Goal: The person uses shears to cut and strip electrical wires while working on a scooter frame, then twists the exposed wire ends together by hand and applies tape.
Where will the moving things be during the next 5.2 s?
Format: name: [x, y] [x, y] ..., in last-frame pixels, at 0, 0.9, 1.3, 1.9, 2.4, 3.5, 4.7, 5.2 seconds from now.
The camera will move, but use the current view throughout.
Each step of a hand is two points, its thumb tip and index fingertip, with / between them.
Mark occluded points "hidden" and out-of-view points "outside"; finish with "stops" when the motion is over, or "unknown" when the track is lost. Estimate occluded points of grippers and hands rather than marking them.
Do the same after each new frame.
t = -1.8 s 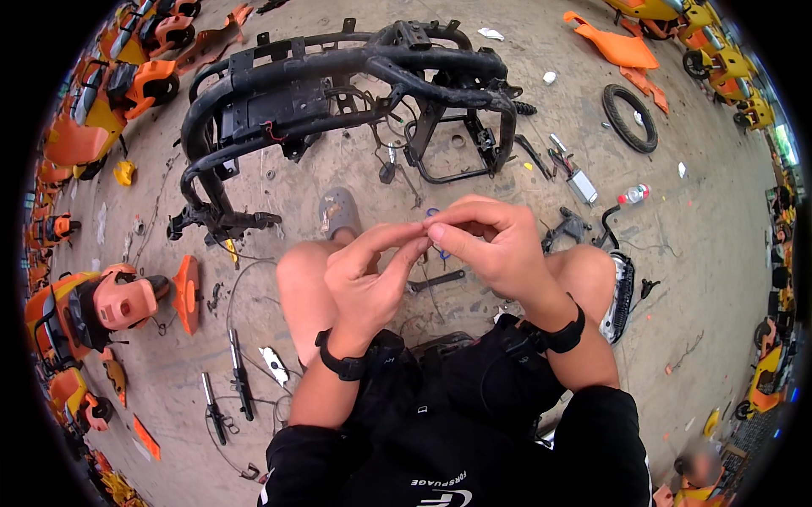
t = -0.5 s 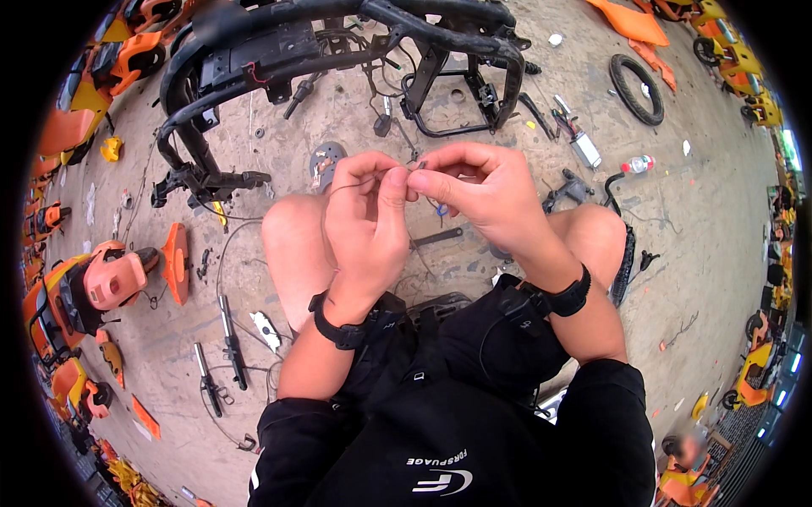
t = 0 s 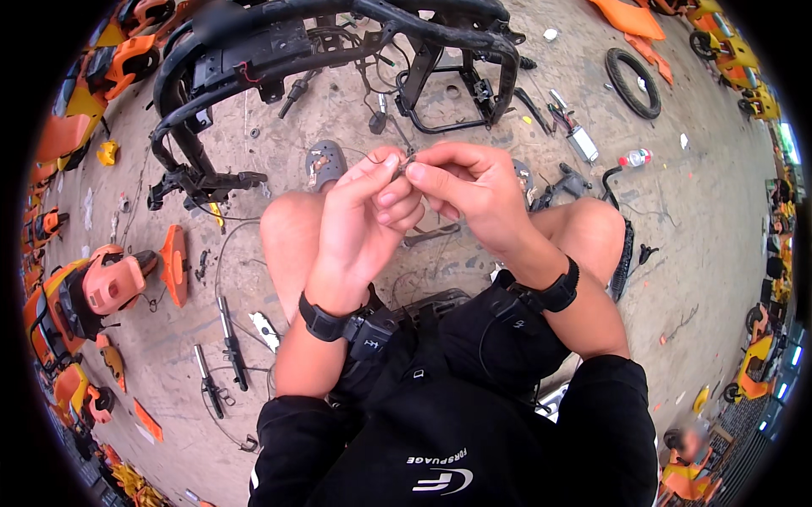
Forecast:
blue-handled scissors: [440, 201] [440, 201] [440, 201] [440, 201] [440, 201] [401, 149] [475, 128] [476, 128]
thin black wire: [406, 165] [413, 158] [378, 151] [396, 170] [369, 172] [311, 162] [395, 204] [431, 189]
left hand: [386, 155]/[397, 156] [401, 162]/[403, 159] [365, 162]/[376, 168] [377, 180]/[382, 188] [357, 182]/[358, 188] [345, 159]/[346, 155] [425, 213]/[414, 246] [416, 198]/[419, 195]
right hand: [418, 168]/[411, 171] [432, 144]/[420, 153] [660, 144]/[633, 139] [601, 170]/[567, 182] [558, 79]/[544, 79] [420, 171]/[428, 169] [440, 177]/[441, 173] [449, 173]/[454, 167]

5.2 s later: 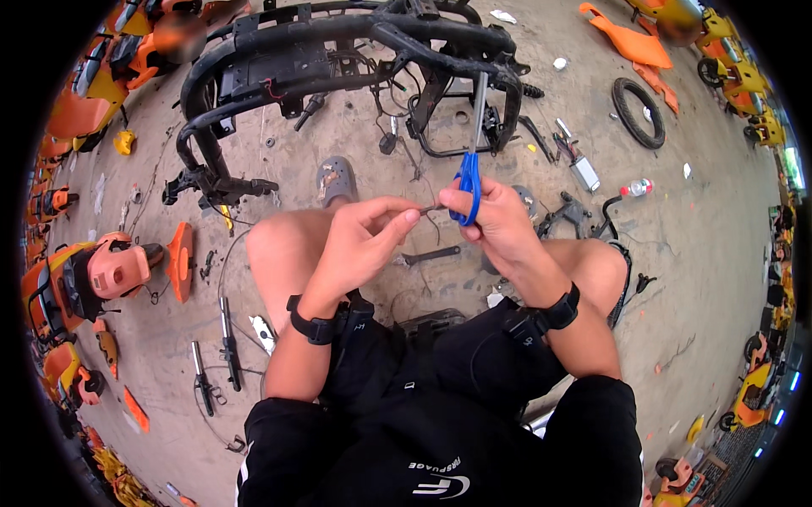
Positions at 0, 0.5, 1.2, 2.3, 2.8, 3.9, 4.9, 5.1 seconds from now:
blue-handled scissors: [473, 155] [479, 139] [458, 265] [445, 194] [449, 207] [442, 213] stops
thin black wire: [429, 209] [423, 208] [411, 209] [407, 196] [396, 201] [395, 204] [399, 209] [399, 209]
left hand: [415, 217]/[418, 214] [408, 211]/[408, 209] [391, 200]/[406, 211] [393, 206]/[397, 196] [389, 206]/[391, 200] [375, 203]/[398, 205] [377, 209]/[402, 212] [379, 208]/[402, 215]
right hand: [446, 195]/[452, 190] [451, 179]/[453, 174] [437, 242]/[447, 233] [454, 223]/[470, 192] [480, 213]/[480, 175] [466, 230]/[475, 186] [463, 233]/[479, 191] [463, 235]/[479, 195]

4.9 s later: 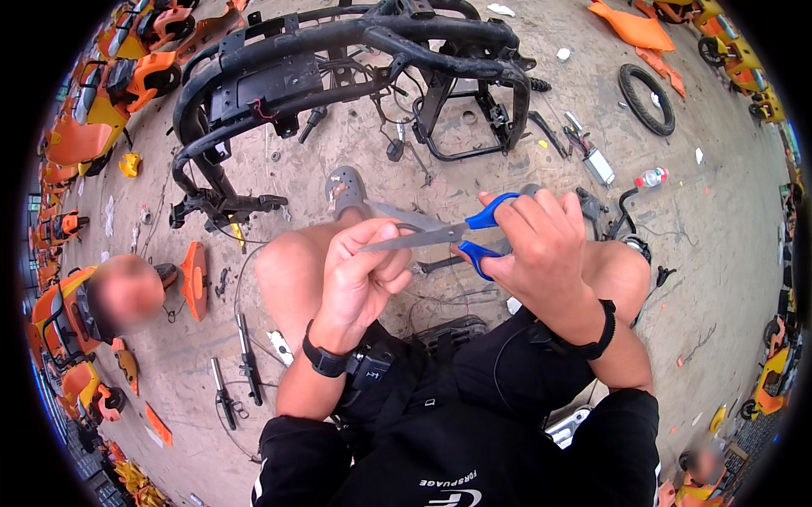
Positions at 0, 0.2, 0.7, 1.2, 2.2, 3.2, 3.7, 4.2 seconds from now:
blue-handled scissors: [454, 233] [454, 234] [454, 234] [458, 231] [453, 196] [442, 183] [436, 181] [460, 162]
thin black wire: [409, 228] [408, 228] [407, 229] [412, 222] [421, 210] hidden hidden [410, 229]
left hand: [385, 229]/[411, 231] [387, 228]/[412, 235] [387, 228]/[406, 240] [394, 233]/[407, 236] [404, 228]/[402, 190] [376, 222]/[376, 205] [403, 237]/[388, 225] [413, 244]/[405, 229]
right hand: [478, 248]/[493, 203] [479, 250]/[493, 206] [487, 248]/[495, 212] [492, 244]/[494, 211] [427, 233]/[438, 257] [420, 215]/[430, 235] [428, 221]/[446, 224] [436, 204]/[446, 222]

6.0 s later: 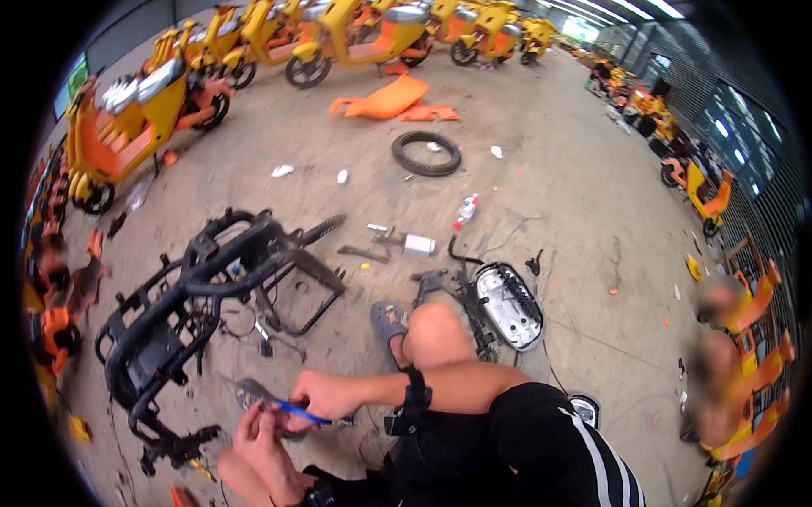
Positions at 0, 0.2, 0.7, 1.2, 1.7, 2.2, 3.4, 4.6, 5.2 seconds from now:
blue-handled scissors: [277, 404] [300, 389] [300, 394] [315, 405] [315, 412] [315, 413] [314, 417] [315, 412] [311, 409]
thin black wire: hidden hidden [280, 404] [300, 420] [299, 428] [299, 425] hidden hidden hidden
left hand: [266, 409]/[259, 398] [283, 404]/[275, 389] [279, 411]/[276, 394] [296, 426]/[298, 415] [296, 432]/[301, 428] [291, 431]/[300, 425] [286, 438]/[297, 432] [279, 430]/[293, 421] [279, 422]/[295, 425]
right hand: [292, 423]/[305, 421] [293, 411]/[301, 410] [304, 426]/[315, 418] [324, 412]/[300, 378] [329, 414]/[301, 376] [329, 417]/[304, 373] [332, 413]/[314, 384] [330, 413]/[337, 385] [334, 405]/[328, 381]

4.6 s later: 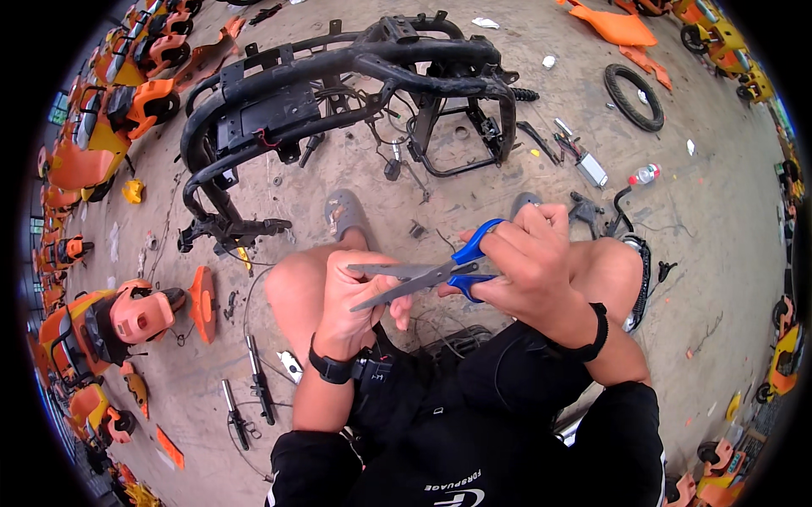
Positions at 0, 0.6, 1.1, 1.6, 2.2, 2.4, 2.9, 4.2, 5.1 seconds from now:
left hand: [389, 274]/[409, 270] [392, 263]/[407, 274] [412, 273]/[426, 272] [405, 268]/[426, 267] [421, 277]/[429, 271] [417, 278]/[426, 272] [416, 275]/[423, 267] [412, 286]/[418, 274] [403, 278]/[412, 269]
right hand: [460, 282]/[493, 256] [467, 274]/[484, 245] [464, 267]/[477, 230] [472, 267]/[491, 239] [467, 269]/[477, 220] [479, 266]/[480, 226] [475, 264]/[476, 218] [481, 263]/[473, 227] [457, 276]/[469, 218]

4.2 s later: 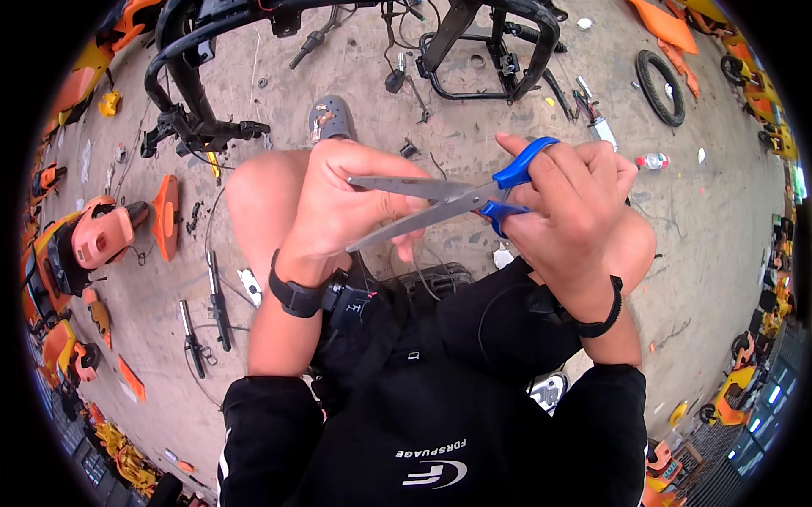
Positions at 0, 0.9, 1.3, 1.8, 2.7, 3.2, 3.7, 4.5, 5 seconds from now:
blue-handled scissors: [475, 198] [469, 190] [473, 196] [461, 197] [474, 183] [467, 183] [473, 177] [458, 192] [587, 134]
thin black wire: hidden [429, 192] [429, 187] [428, 181] [425, 179] [420, 176] hidden hidden [444, 165]
left hand: [424, 202]/[433, 187] [415, 189]/[427, 180] [418, 205]/[429, 186] [414, 183]/[427, 176] [412, 182]/[420, 169] [403, 170]/[423, 171] [404, 179]/[424, 171] [403, 180]/[428, 182] [429, 172]/[443, 153]
right hand: [507, 192]/[512, 145] [475, 201]/[509, 133] [514, 188]/[512, 137] [490, 189]/[505, 145] [482, 186]/[507, 131] [491, 185]/[509, 144] [495, 187]/[513, 145] [456, 213]/[492, 168] [495, 170]/[484, 137]

